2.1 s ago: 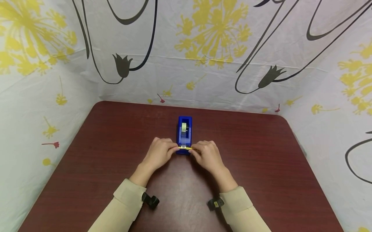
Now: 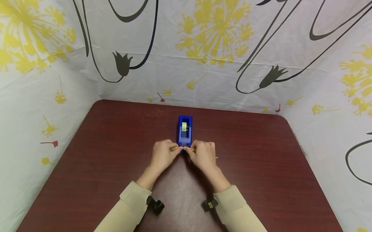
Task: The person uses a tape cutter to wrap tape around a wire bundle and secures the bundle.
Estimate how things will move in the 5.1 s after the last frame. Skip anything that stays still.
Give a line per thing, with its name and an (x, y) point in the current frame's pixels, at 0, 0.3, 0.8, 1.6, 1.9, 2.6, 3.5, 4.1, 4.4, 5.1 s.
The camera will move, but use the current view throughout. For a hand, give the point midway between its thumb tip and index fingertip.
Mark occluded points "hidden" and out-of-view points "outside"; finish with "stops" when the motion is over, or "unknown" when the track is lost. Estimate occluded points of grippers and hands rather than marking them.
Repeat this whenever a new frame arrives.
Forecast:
yellow wire bundle: (186, 148) (186, 148) (186, 149) (186, 152) (186, 151) (185, 151) (186, 151) (186, 151) (187, 152) (187, 155)

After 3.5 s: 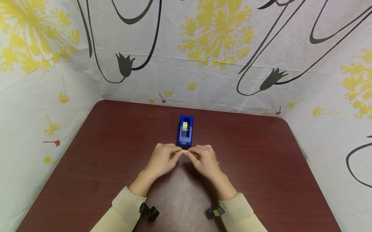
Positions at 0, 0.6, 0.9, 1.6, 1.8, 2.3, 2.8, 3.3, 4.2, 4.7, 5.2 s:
yellow wire bundle: (187, 151) (187, 152) (187, 153) (188, 156) (189, 159) (192, 157) (194, 155) (196, 157) (206, 158) (217, 144) (213, 144)
left hand: (187, 152) (187, 153) (188, 153) (186, 154) (187, 155) (184, 153) (181, 149) (182, 146) (184, 143) stops
right hand: (189, 153) (189, 153) (189, 153) (192, 159) (193, 163) (197, 162) (199, 159) (200, 161) (211, 161) (218, 145) (215, 145)

